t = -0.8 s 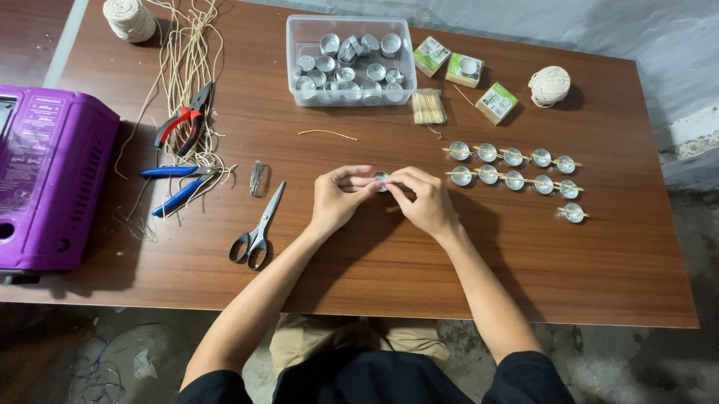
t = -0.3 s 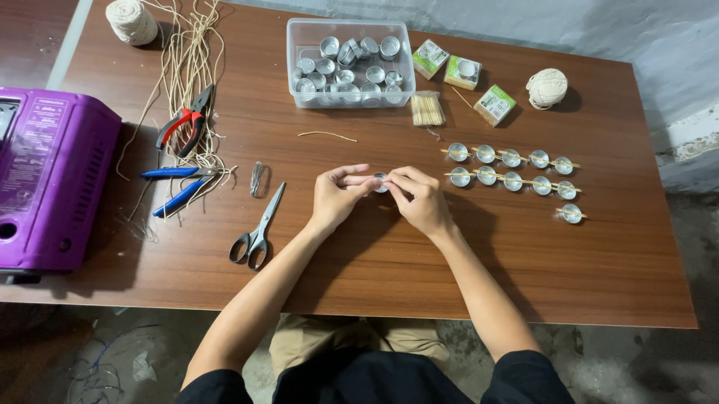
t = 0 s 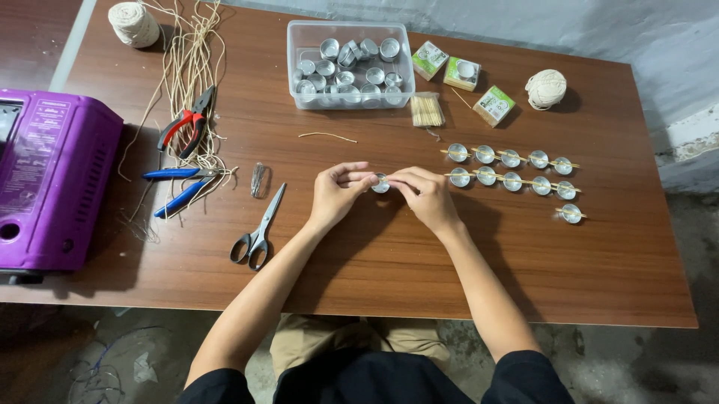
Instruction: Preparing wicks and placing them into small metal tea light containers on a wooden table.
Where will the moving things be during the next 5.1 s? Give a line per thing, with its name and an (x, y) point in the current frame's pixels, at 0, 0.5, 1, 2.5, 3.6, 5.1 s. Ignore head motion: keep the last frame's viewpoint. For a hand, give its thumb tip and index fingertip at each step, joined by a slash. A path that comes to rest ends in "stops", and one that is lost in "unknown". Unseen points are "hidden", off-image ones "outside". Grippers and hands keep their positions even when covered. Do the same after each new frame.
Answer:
empty metal tea light cup: (375, 76) (375, 76) (375, 76) (375, 76) (375, 76) (348, 222)
left hand: (379, 180)/(369, 164) (370, 178)/(363, 159) (370, 181)/(363, 161) (367, 185)/(362, 163) (352, 182)/(335, 180) (332, 165)/(327, 177)
right hand: (389, 181)/(386, 180) (391, 179)/(388, 177) (389, 180)/(387, 177) (394, 182)/(391, 180) (397, 173)/(397, 164) (347, 236)/(347, 212)

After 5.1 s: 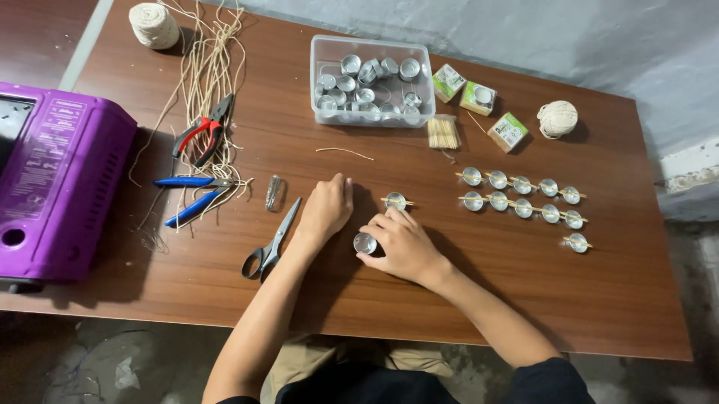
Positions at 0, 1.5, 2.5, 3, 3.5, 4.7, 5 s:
metal tea light cup with wick: (395, 202) (503, 246) (551, 236) (552, 237) hidden (549, 237) (549, 237)
wooden toothpick wick holder: (395, 201) (504, 246) (552, 236) (553, 237) hidden hidden hidden
empty metal tea light cup: (409, 68) (409, 68) (409, 68) (409, 68) (409, 68) (390, 70) (402, 64)
right hand: (362, 257)/(363, 232) (498, 263)/(501, 238) (545, 254)/(547, 230) (547, 256)/(549, 229) (510, 216)/(517, 200) (391, 77)/(388, 65) (409, 62)/(403, 51)

